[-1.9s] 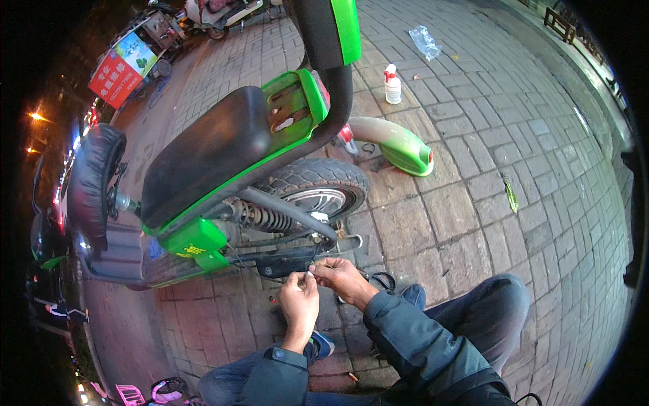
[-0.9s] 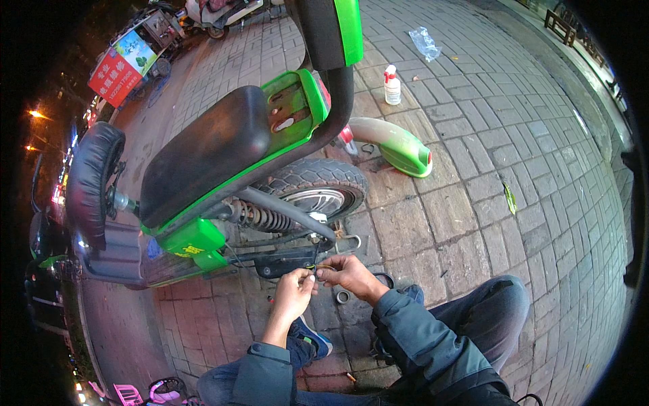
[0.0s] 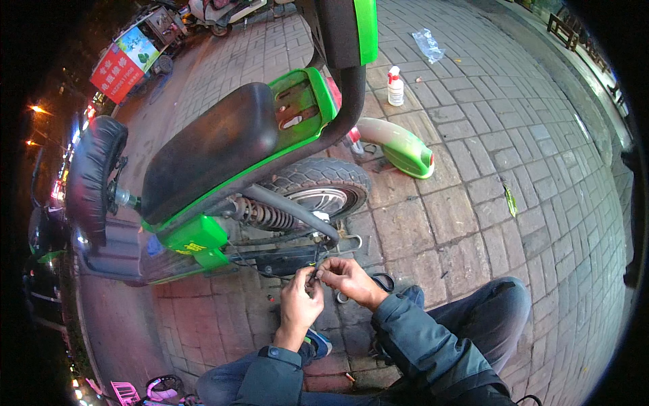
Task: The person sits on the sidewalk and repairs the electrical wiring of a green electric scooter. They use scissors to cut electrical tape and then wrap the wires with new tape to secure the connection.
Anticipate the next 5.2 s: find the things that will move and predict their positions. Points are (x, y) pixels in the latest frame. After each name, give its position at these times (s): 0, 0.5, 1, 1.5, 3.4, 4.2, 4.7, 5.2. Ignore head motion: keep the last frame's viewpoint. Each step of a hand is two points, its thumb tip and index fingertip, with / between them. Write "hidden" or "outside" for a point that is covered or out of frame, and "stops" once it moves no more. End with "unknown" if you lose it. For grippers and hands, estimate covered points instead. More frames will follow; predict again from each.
left hand: (315, 277)/(313, 272) (305, 274)/(309, 278) (311, 282)/(300, 271) (309, 281)/(306, 278) (307, 283)/(303, 279) (307, 287)/(307, 278) (308, 279)/(306, 273) (302, 276)/(303, 278)
right hand: (319, 275)/(318, 278) (317, 271)/(311, 272) (306, 268)/(306, 271) (311, 267)/(310, 269) (309, 274)/(306, 272) (322, 268)/(319, 267) (313, 281)/(317, 266) (345, 259)/(337, 263)

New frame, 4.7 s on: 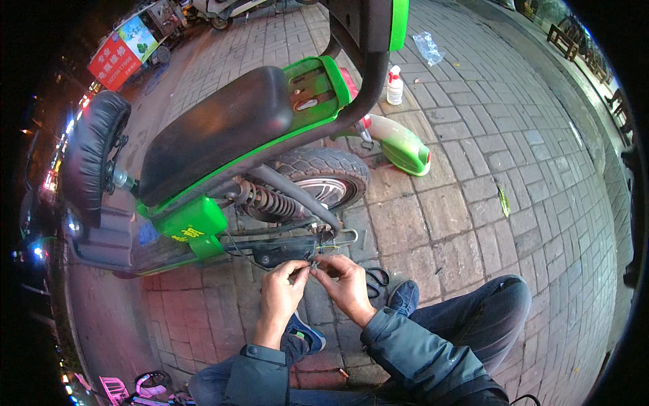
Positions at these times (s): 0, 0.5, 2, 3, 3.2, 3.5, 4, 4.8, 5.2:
thin electrical wire bundle: (312, 263) (308, 260) (311, 256) (306, 254) (317, 253) (319, 252) stops
left hand: (307, 270)/(305, 263) (300, 266)/(301, 269) (299, 267)/(296, 264) (302, 264)/(301, 261) (311, 259)/(309, 255) (314, 258)/(313, 256) (318, 253)/(319, 253) stops
right hand: (312, 271)/(316, 256) (344, 250)/(336, 254) (324, 252)/(327, 249) (309, 256)/(311, 254) (322, 259)/(324, 257) (320, 257)/(318, 257) (322, 257)/(324, 255) (325, 260)/(326, 248) (325, 262)/(326, 252)

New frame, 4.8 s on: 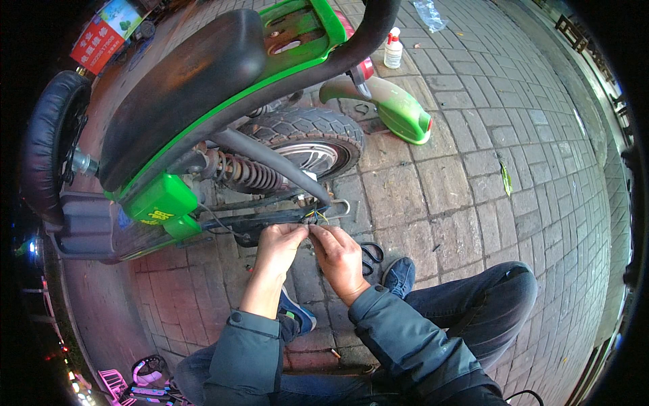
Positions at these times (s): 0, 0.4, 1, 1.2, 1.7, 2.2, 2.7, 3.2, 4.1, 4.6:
right hand: (313, 239)/(314, 225) (314, 240)/(314, 229) (321, 244)/(327, 230) (320, 241)/(322, 229) (319, 240)/(324, 223) (319, 236)/(326, 222) (319, 227)/(317, 227) (313, 237)/(317, 232) (324, 224)/(322, 217) (322, 221)/(318, 230)

